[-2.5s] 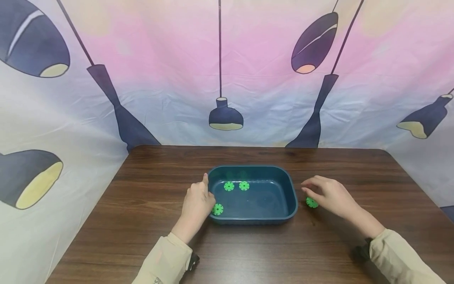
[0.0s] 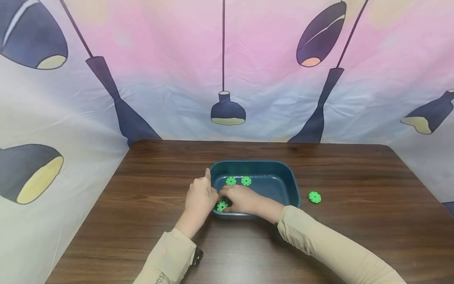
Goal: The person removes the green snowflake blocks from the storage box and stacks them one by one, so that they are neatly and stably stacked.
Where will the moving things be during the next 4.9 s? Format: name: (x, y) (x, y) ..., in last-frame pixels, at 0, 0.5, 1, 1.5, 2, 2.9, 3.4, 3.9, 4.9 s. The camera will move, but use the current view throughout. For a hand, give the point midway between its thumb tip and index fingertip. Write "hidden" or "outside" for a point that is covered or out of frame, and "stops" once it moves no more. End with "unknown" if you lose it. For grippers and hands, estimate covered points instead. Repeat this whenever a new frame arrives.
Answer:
green snowflake block: (222, 206) (223, 206) (227, 203) (273, 187) (308, 186) (316, 195) stops
right hand: (215, 208) (215, 209) (218, 205) (265, 190) (303, 188) (310, 197) (309, 198) (308, 198) (304, 183)

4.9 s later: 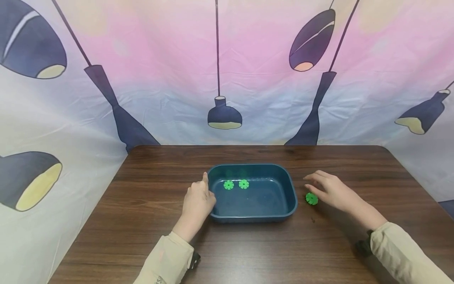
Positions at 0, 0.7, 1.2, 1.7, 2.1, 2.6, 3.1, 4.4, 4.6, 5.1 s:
green snowflake block: (244, 184) (244, 184) (244, 184) (243, 185) (246, 188) (247, 187) (247, 188) (250, 182) (263, 176) (296, 180)
right hand: (300, 185) (257, 180) (238, 188) (234, 188) (236, 190) (239, 190) (237, 190) (242, 183) (256, 178) (289, 181)

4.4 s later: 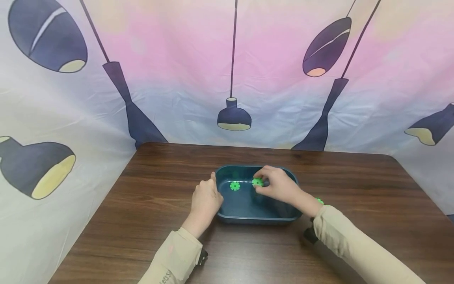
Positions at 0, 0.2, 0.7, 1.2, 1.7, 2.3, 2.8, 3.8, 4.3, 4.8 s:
green snowflake block: (258, 183) (271, 178) (305, 183) (322, 196) (320, 201) stops
right hand: (249, 184) (263, 180) (297, 185) (315, 197) (315, 202) (312, 203) (310, 202) (285, 178) (250, 182) (230, 189)

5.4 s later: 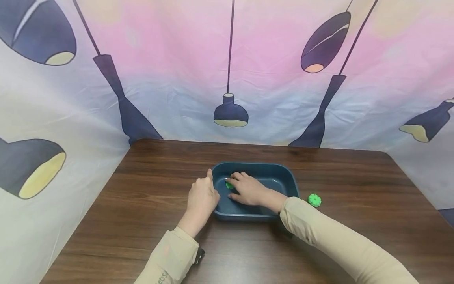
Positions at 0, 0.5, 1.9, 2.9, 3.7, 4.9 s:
green snowflake block: (230, 185) (232, 190) (246, 188) (320, 185) (316, 197) (315, 198)
right hand: (221, 189) (223, 191) (238, 189) (312, 188) (310, 197) (310, 195)

